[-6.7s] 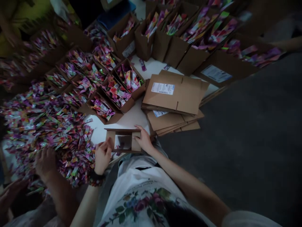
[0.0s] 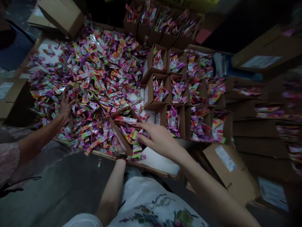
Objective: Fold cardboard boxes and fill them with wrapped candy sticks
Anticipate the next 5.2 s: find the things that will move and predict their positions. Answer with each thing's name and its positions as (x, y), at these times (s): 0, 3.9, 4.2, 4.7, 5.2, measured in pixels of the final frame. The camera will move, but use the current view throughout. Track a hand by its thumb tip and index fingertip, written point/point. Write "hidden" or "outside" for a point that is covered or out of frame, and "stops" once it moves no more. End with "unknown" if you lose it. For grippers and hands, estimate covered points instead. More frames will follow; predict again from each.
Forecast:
flattened cardboard box with white label: (230, 170) (229, 166) (234, 171) (225, 191) (228, 198)
stack of flattened cardboard boxes: (222, 180) (222, 180) (222, 181) (225, 194) (230, 204)
right hand: (136, 133)/(133, 125) (246, 174)/(259, 182) (249, 184)/(253, 187) (247, 206)/(249, 199) (252, 216)/(247, 211)

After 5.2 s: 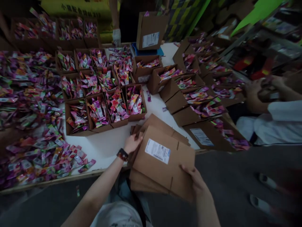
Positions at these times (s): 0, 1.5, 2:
flattened cardboard box with white label: (164, 160) (81, 170) (87, 163)
stack of flattened cardboard boxes: (158, 165) (152, 149) (152, 149)
left hand: (141, 138)/(138, 137) (34, 174)/(44, 169) (60, 161)/(69, 160)
right hand: (181, 166)/(184, 163) (109, 168)/(119, 160) unknown

